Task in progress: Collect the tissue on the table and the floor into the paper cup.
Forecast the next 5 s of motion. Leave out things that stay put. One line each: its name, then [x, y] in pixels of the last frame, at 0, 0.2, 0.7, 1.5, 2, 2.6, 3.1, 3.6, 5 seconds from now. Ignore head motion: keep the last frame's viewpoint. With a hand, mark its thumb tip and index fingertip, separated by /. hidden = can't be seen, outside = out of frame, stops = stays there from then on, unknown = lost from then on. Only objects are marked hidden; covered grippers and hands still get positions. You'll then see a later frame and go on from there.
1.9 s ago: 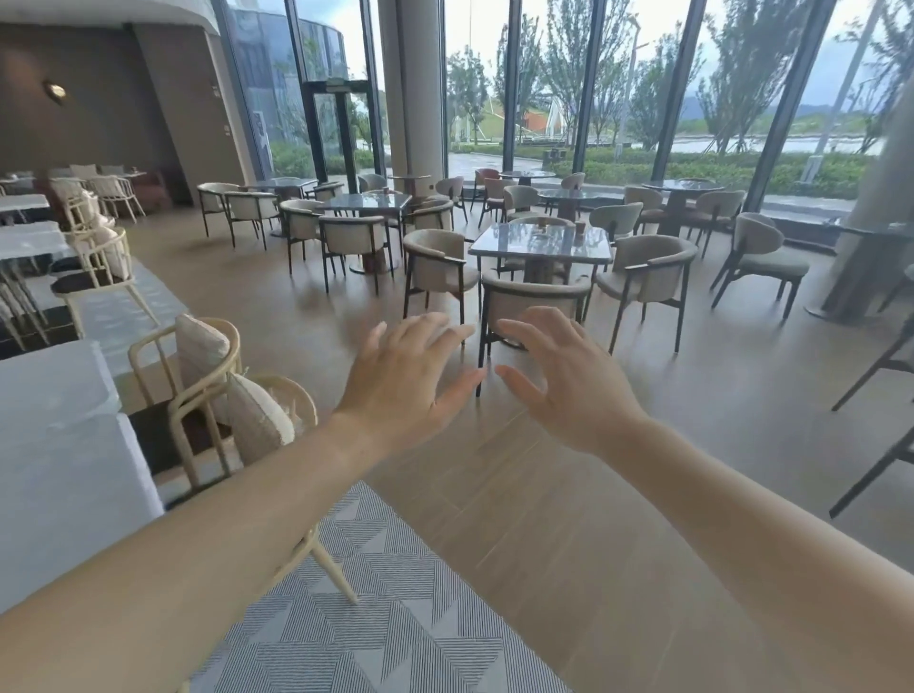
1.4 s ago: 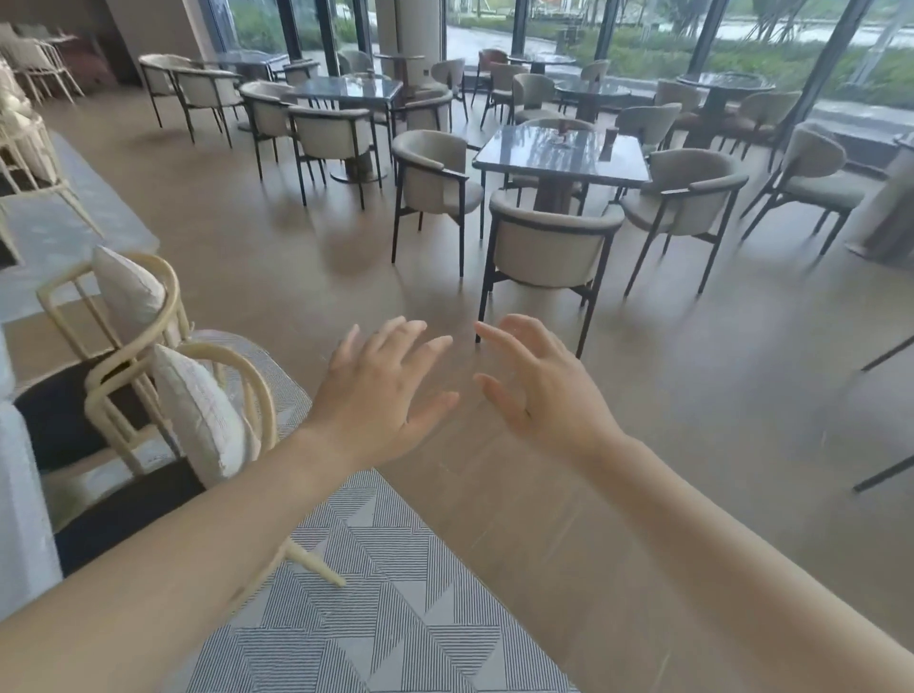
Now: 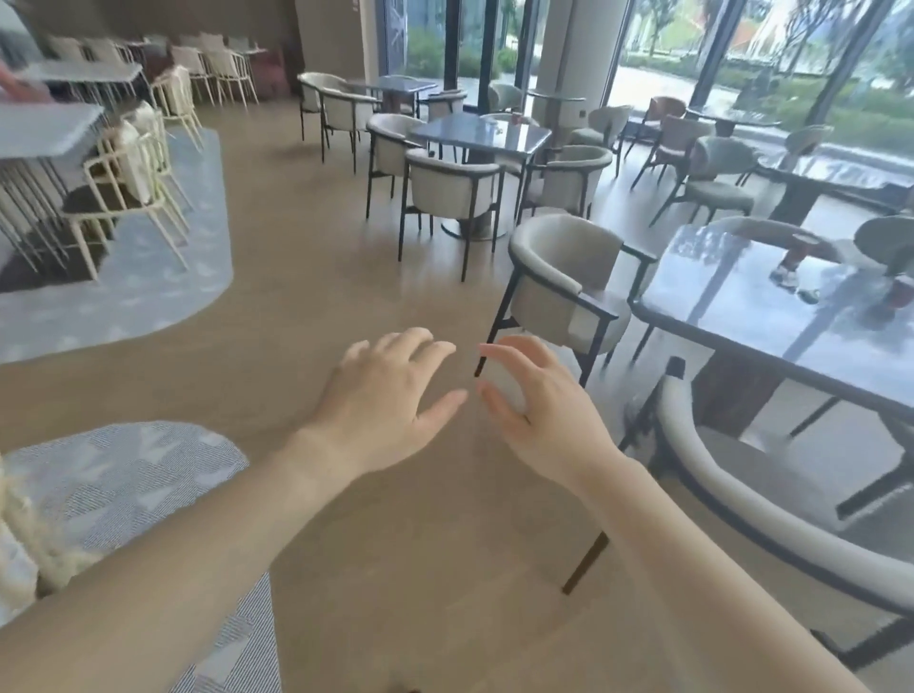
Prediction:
left hand: [459, 390]/[446, 346] [480, 285]/[471, 257] [515, 203]/[506, 197] [461, 139]/[457, 134] [480, 117]/[479, 115] [516, 116]/[518, 113] [564, 111]/[570, 110] [627, 111]/[631, 111] [659, 106]/[658, 105]
right hand: [481, 382]/[476, 348] [495, 271]/[490, 250] [526, 207]/[524, 199] [469, 141]/[464, 135] [482, 123]/[482, 122] [517, 118]/[518, 117] [566, 113]/[569, 115] [629, 114]/[632, 114] [662, 104]/[660, 105]

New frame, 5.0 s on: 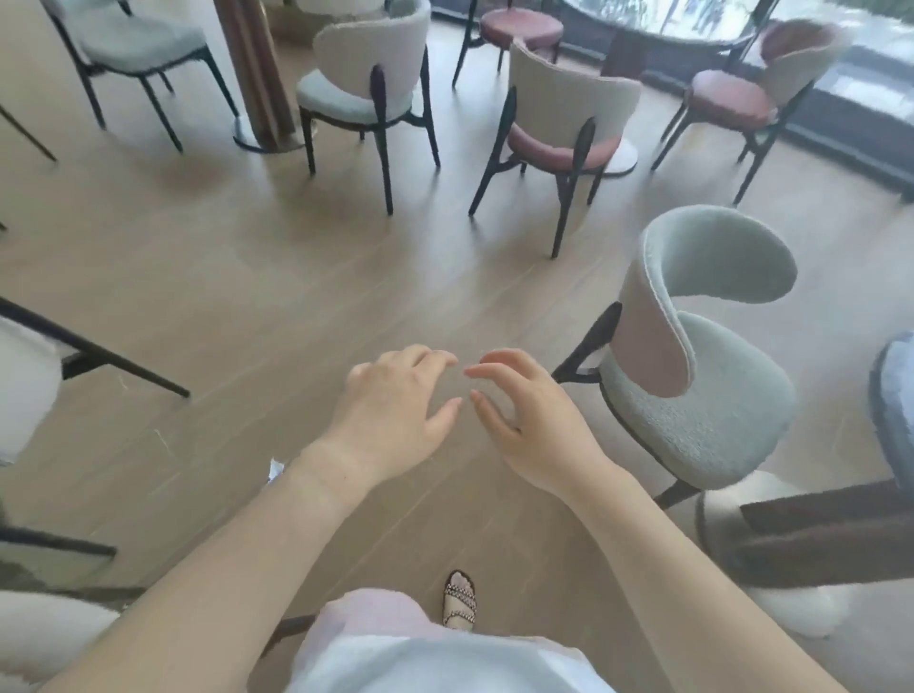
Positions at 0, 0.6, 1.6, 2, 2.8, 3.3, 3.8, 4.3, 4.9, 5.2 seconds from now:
left hand: [461, 395]/[455, 352] [225, 185]/[214, 173] outside outside outside outside outside outside outside outside
right hand: [475, 390]/[466, 370] [228, 185]/[220, 180] outside outside outside outside outside outside outside outside

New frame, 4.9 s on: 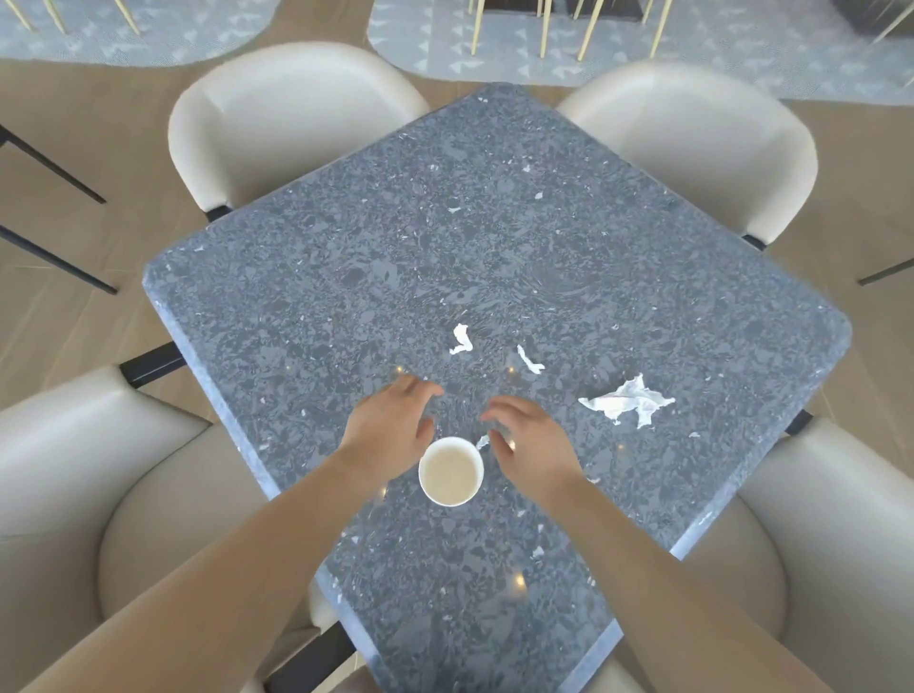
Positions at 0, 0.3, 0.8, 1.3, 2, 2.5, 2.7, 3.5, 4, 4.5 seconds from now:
red paper cup: [451, 472] [451, 472] [451, 472] [451, 472] [451, 472] [453, 469] [458, 455] [456, 406] stops
small twisted tissue piece: [461, 339] [461, 339] [470, 354] [461, 392] [439, 472] hidden hidden hidden hidden hidden
thin tissue strip: [530, 360] [530, 360] [524, 357] [501, 388] [463, 474] hidden hidden hidden hidden hidden
tiny tissue scrap: [483, 442] [483, 442] [483, 442] [483, 442] [483, 442] [483, 442] [483, 442] [484, 447] [474, 398] hidden
left hand: [431, 413]/[439, 384] [450, 384]/[454, 369] [457, 364]/[472, 347] [453, 382]/[461, 382] [431, 479]/[443, 456] [449, 498]/[456, 436] [458, 483]/[458, 420] [469, 432]/[439, 372] [467, 442]/[436, 369] [480, 456]/[475, 409]
right hand: [496, 431]/[483, 419] [493, 397]/[488, 378] [521, 385]/[511, 359] [511, 390]/[495, 381] [474, 476]/[457, 462] [501, 481]/[483, 464] [511, 463]/[498, 450] [492, 439]/[492, 439] [486, 394]/[486, 394] [522, 419]/[513, 407]

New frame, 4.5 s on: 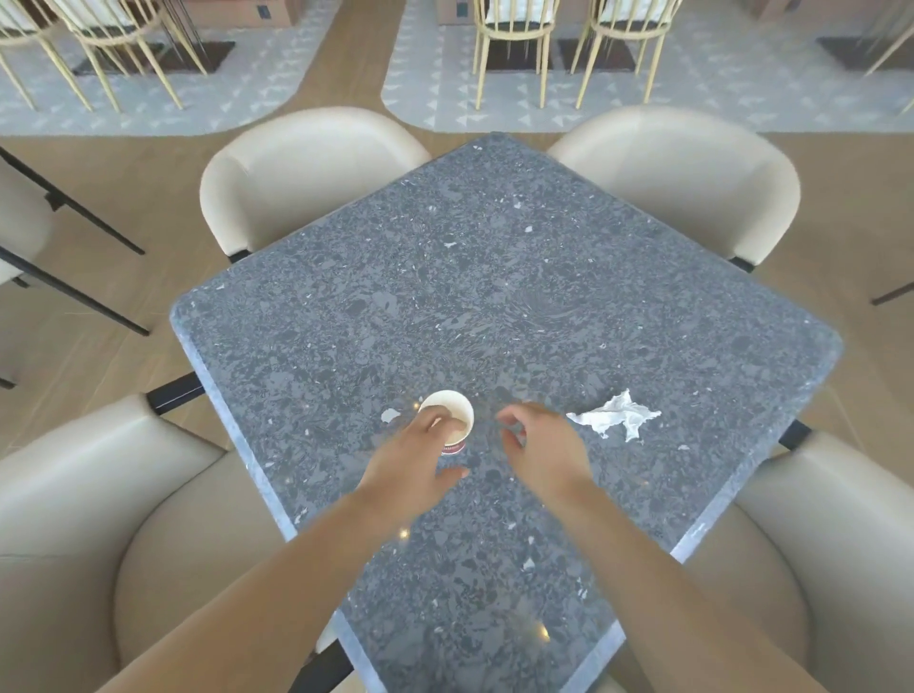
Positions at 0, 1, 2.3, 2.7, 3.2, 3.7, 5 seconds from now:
red paper cup: [447, 421] [447, 421] [447, 421] [447, 421] [447, 421] [446, 423] [379, 659]
large crumpled tissue: [617, 416] [617, 418] [450, 405] [446, 412] [449, 408] hidden hidden
left hand: [465, 463]/[461, 420] [588, 434]/[602, 421] [417, 440]/[432, 408] [416, 429]/[425, 409] [426, 442]/[445, 405] [418, 457]/[444, 428] outside/[367, 676]
right hand: [506, 429]/[498, 418] [628, 442]/[616, 420] [472, 439]/[454, 420] [467, 431]/[458, 404] [472, 437]/[453, 426] [457, 441]/[452, 438] [411, 680]/[409, 668]

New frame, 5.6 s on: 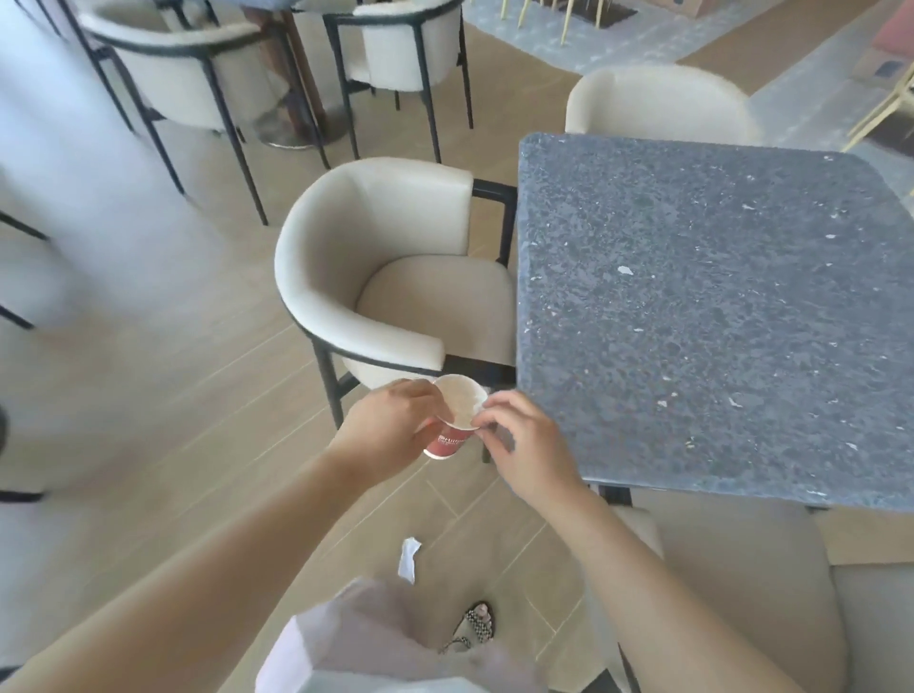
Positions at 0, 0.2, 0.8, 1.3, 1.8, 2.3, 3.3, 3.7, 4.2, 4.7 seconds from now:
red paper cup: [454, 414] [397, 437] [247, 523] [279, 547] [361, 539] [379, 538] stops
long flat tissue piece: [408, 559] [408, 559] [408, 559] [408, 559] [408, 559] [408, 559] [405, 562] [406, 563] [405, 558] [393, 518]
left hand: [438, 426]/[447, 421] [377, 449]/[389, 445] [213, 543]/[225, 533] [252, 550]/[269, 543] [343, 557]/[348, 553] [369, 541]/[373, 540] [384, 555]/[378, 536] [376, 552]/[375, 542] [378, 549]/[379, 539] [395, 526]/[391, 501]
right hand: [480, 430]/[475, 428] [427, 451]/[422, 449] [262, 542]/[255, 545] [289, 561]/[288, 560] [372, 548]/[371, 547] [395, 541]/[388, 538] [405, 549]/[405, 539] [407, 551]/[404, 544] [411, 554]/[413, 542] [398, 515]/[394, 515]

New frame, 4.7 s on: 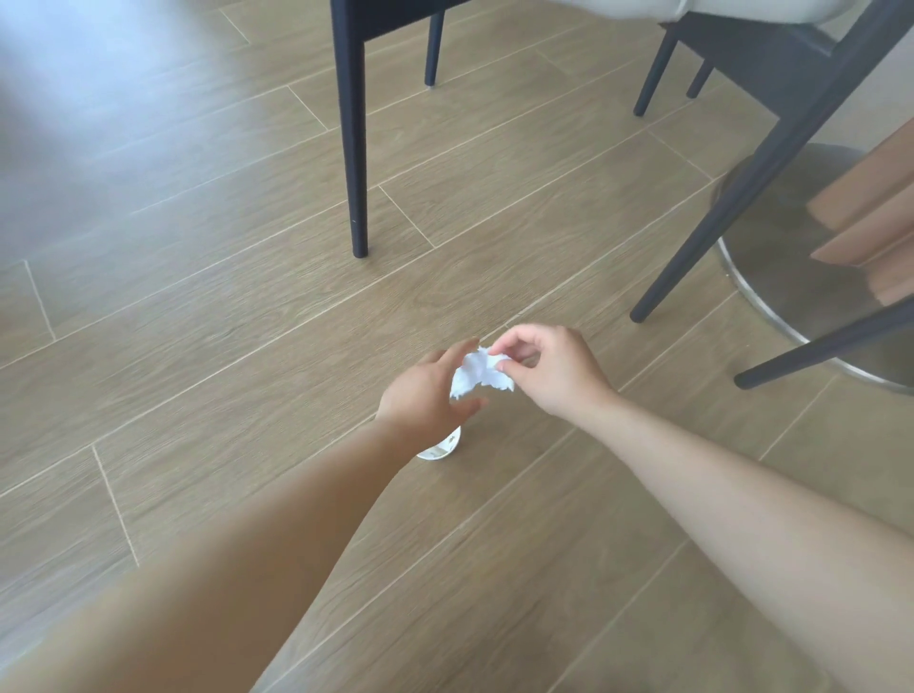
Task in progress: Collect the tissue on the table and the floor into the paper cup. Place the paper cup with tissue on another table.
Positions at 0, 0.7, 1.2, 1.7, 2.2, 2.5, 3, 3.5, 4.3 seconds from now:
red paper cup: [438, 440] [438, 440] [438, 440] [438, 440] [438, 440] [428, 429] [439, 395] hidden hidden
long flat tissue piece: [481, 372] [425, 413] [414, 428] [417, 425] [416, 432] hidden hidden hidden hidden
left hand: [481, 395]/[474, 340] [422, 392]/[444, 378] [398, 434]/[424, 405] [392, 457]/[422, 421] [385, 461]/[430, 419] [390, 454]/[417, 434] [419, 392]/[427, 385] unknown
right hand: [499, 361]/[490, 358] [468, 412]/[445, 403] [466, 439]/[446, 428] [467, 451]/[447, 438] [468, 461]/[447, 444] [466, 451]/[443, 442] [455, 396]/[448, 401] unknown

